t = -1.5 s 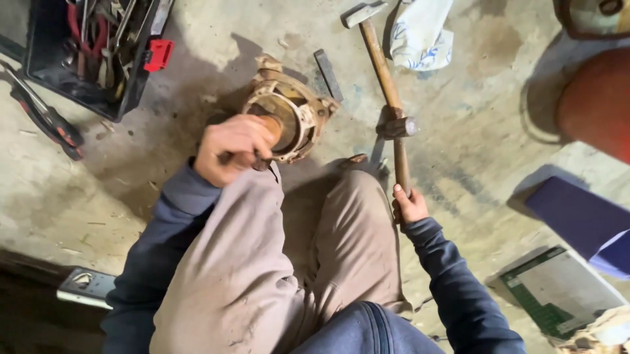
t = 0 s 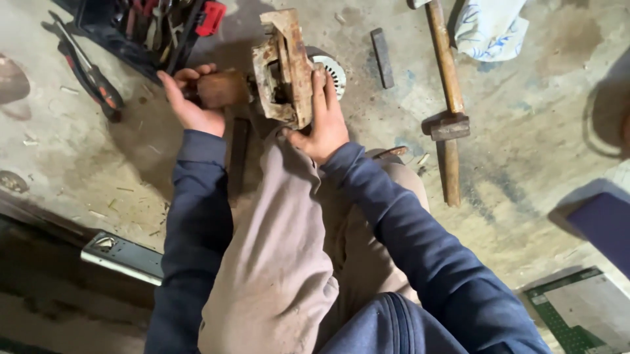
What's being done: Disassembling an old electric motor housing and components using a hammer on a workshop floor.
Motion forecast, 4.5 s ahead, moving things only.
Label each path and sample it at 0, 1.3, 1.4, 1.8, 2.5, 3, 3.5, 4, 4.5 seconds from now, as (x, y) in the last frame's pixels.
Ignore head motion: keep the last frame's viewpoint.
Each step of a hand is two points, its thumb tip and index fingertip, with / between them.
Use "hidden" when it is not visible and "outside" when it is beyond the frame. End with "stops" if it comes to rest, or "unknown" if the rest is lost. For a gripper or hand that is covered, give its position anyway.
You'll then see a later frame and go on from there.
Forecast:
rusty motor housing with rotor shaft: (271, 75) (277, 46) (277, 42) (294, 68) (310, 76) (327, 82) (300, 89) (308, 94) (309, 90)
left hand: (158, 75)/(191, 78) (195, 75)/(211, 60) (196, 74)/(211, 59) (193, 70)/(223, 71) (248, 111)/(261, 114) (267, 127)/(271, 109) (262, 141)/(259, 135) (266, 137)/(262, 128) (268, 140)/(267, 117)
right hand: (286, 133)/(323, 70) (316, 76)/(334, 37) (315, 72)/(336, 43) (330, 64)/(355, 49) (312, 89)/(347, 65) (353, 82)/(377, 59) (318, 120)/(335, 84) (329, 144)/(360, 116) (383, 79)/(405, 58)

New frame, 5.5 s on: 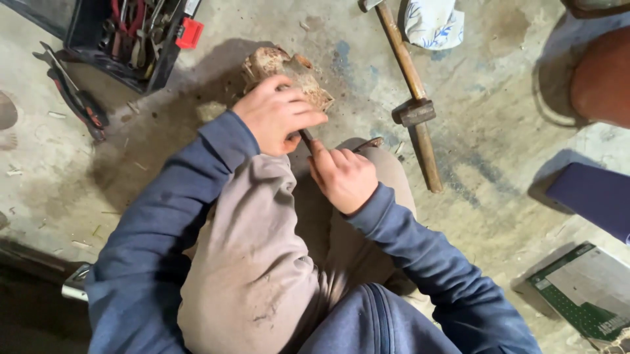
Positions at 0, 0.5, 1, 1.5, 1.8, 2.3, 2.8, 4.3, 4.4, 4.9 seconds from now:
rusty motor housing with rotor shaft: (285, 77) (284, 75) (284, 73) (284, 74) (279, 68) (280, 69) (276, 71) (268, 84) (268, 84) (272, 76)
heavy club hammer with wooden handle: (421, 136) (421, 136) (419, 130) (407, 184) (341, 191) (359, 211) (339, 192) (366, 211) (363, 211) (330, 210)
dark flat steel chisel: (305, 136) (308, 148) (314, 146) (313, 143) (311, 142) (314, 145) (310, 147) (273, 135) (267, 137) (265, 138)
left hand: (293, 136)/(321, 118) (303, 130)/(302, 128) (305, 128)/(303, 128) (305, 127)/(302, 125) (302, 122)/(301, 122) (304, 120)/(304, 119) (306, 122)/(307, 110) (287, 141)/(287, 141) (281, 142)/(282, 143) (282, 131)/(284, 130)
right hand: (311, 160)/(314, 139) (377, 86)/(367, 83) (406, 157)/(434, 142) (397, 208)/(418, 201) (344, 220)/(349, 210) (365, 209)/(368, 201) (358, 214)/(364, 192) (373, 245)/(377, 241) (372, 246)/(377, 241) (355, 238)/(361, 220)

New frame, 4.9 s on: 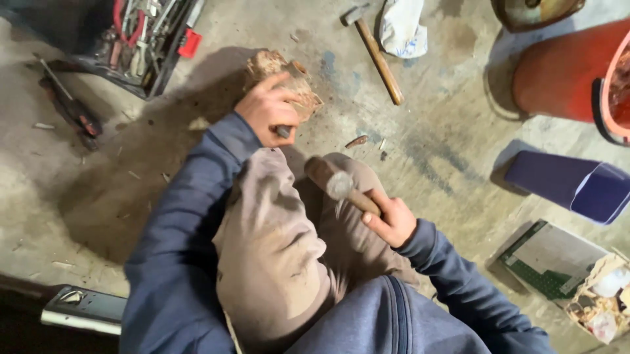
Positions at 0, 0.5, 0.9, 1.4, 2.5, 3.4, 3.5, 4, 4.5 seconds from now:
rusty motor housing with rotor shaft: (282, 79) (260, 67) (263, 64) (264, 64) (284, 92) stops
heavy club hammer with wooden handle: (345, 189) (331, 142) (367, 135) (371, 136) (372, 186) (376, 194) (377, 192) (373, 187) (369, 190)
dark flat steel chisel: (282, 130) (280, 133) (281, 135) (277, 137) (233, 105) (327, 132) (324, 121) (319, 125) (310, 126)
left hand: (291, 128)/(293, 126) (300, 130)/(305, 115) (306, 122)/(304, 113) (302, 118)/(297, 110) (281, 93)/(290, 99) (328, 169)/(335, 172) (328, 160)/(336, 161) (325, 163)/(330, 164) (309, 172)/(325, 175)
right hand: (362, 217)/(364, 203) (355, 177)/(363, 174) (382, 166)/(385, 182) (387, 170)/(385, 181) (381, 210)/(377, 230) (382, 204)/(375, 224) (382, 204)/(376, 224) (372, 208)/(376, 227) (370, 218)/(372, 230)

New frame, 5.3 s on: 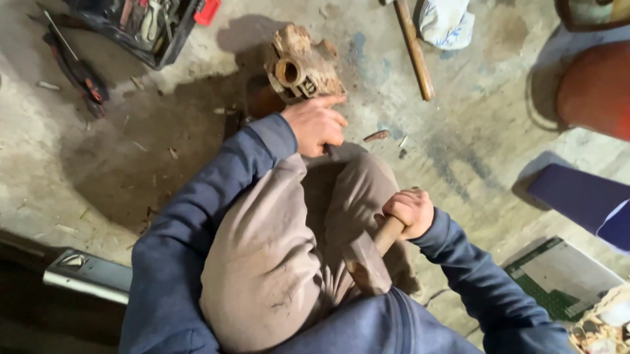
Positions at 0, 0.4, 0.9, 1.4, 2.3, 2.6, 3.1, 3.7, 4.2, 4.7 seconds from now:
rusty motor housing with rotor shaft: (300, 71) (302, 68) (298, 66) (293, 62) (277, 77) (297, 67) (305, 52) (313, 62) (309, 57) (312, 54)
heavy club hammer with wooden handle: (376, 251) (374, 215) (373, 184) (378, 209) (373, 180) (331, 133) (322, 102) (335, 66) (208, 188) (152, 222)
dark flat steel chisel: (328, 149) (331, 144) (334, 137) (342, 128) (259, 124) (179, 152) stops
left hand: (325, 146)/(330, 145) (326, 140)/(330, 138) (328, 133)/(331, 130) (333, 128)/(339, 129) (247, 139)/(250, 128) (255, 126)/(234, 99) (292, 108)/(269, 92) (291, 110)/(272, 89) (288, 108)/(265, 84) (286, 109)/(267, 86)
right hand: (384, 214)/(387, 204) (388, 201)/(391, 190) (390, 189)/(400, 177) (387, 191)/(394, 184) (381, 213)/(388, 206) (349, 180)/(363, 155) (343, 136)/(368, 123) (354, 111)/(383, 103) (277, 213)/(281, 183) (239, 237)/(256, 200)

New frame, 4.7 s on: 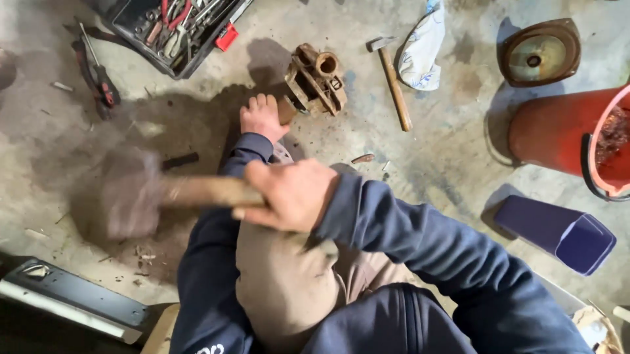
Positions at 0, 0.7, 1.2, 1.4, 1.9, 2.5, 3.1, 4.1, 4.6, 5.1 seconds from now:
rusty motor housing with rotor shaft: (313, 84) (315, 88) (315, 86) (319, 84) (313, 87) (316, 84) (336, 56) (407, 29) (407, 29) (428, 6)
heavy club hammer with wooden handle: (177, 192) (223, 189) (214, 185) (332, 105) (217, 189) (379, 178) (375, 181) (374, 180) (383, 187) (402, 156)
left hand: (287, 129)/(272, 106) (287, 130)/(273, 109) (288, 129)/(273, 107) (292, 128)/(276, 109) (286, 130)/(271, 108) (291, 131)/(273, 106) (310, 84)/(285, 61) (381, 54)/(391, 30) (417, 53)/(397, 56) (459, 22)/(439, 34)
right hand: (255, 213)/(271, 183) (293, 201)/(301, 176) (279, 213)/(298, 184) (345, 135)/(365, 135) (280, 208)/(290, 180) (379, 210)/(391, 212) (375, 213)/(375, 212) (375, 204)/(369, 205) (387, 207)/(389, 219) (410, 182)/(410, 191)

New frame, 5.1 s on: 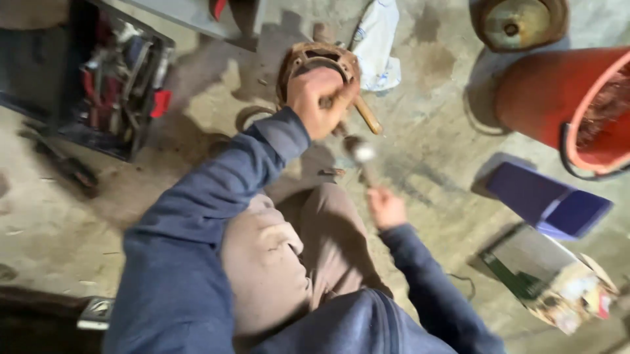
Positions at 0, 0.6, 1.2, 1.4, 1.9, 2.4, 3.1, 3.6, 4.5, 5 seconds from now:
rusty motor housing with rotor shaft: (319, 71) (291, 78) (297, 87) (307, 83) (314, 103) (306, 83) (298, 68) (273, 69) (259, 85) (279, 87)
heavy club hammer with wooden handle: (363, 162) (466, 216) (351, 191) (342, 194) (349, 193) (343, 195) (365, 178) (523, 246) (368, 199) (367, 180)
left hand: (356, 87)/(340, 96) (323, 83)/(309, 94) (314, 87)/(304, 97) (319, 82)/(310, 85) (345, 100)/(339, 96) (359, 105)/(337, 104) (338, 98)/(320, 96) (322, 89)/(299, 98) (326, 115)/(298, 122) (282, 101)/(275, 102)
right hand: (372, 192)/(376, 196) (410, 211)/(392, 211) (359, 214)/(360, 216) (351, 217)/(354, 219) (352, 217)/(356, 224) (347, 220)/(351, 224) (362, 196)/(362, 209) (408, 209)/(402, 206) (373, 228)/(370, 237) (364, 204)/(362, 216)

